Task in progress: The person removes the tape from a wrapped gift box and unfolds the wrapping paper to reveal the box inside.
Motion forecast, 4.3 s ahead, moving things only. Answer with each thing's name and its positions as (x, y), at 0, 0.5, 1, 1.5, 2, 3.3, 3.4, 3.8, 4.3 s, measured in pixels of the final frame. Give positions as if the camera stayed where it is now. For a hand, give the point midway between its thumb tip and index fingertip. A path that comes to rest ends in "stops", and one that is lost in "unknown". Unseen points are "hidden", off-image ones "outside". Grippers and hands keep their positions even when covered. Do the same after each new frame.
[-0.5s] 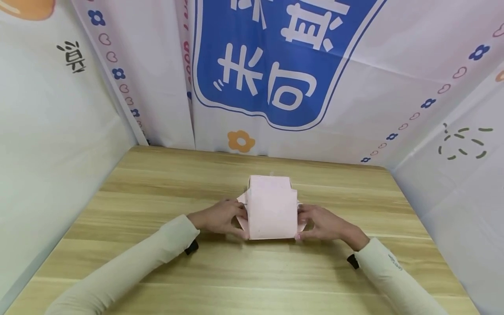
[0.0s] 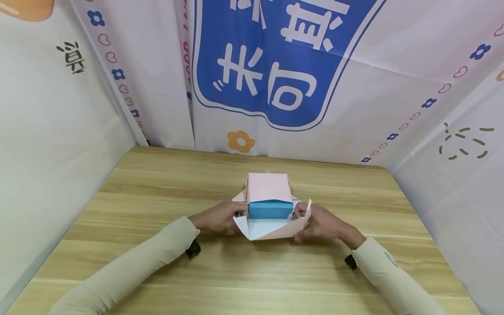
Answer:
pink and white wrapping paper: (270, 207) (269, 216) (269, 219) (270, 224) (269, 225) (266, 218) (265, 217) (266, 219) (267, 221)
blue gift box: (270, 209) (267, 199) (267, 200) (268, 206) (268, 199) (267, 200) (266, 199) (267, 204) (267, 204)
left hand: (239, 226) (229, 223) (230, 231) (237, 223) (237, 210) (237, 200) (236, 199) (236, 199) (232, 201)
right hand: (290, 229) (295, 222) (290, 225) (285, 222) (282, 211) (280, 199) stops

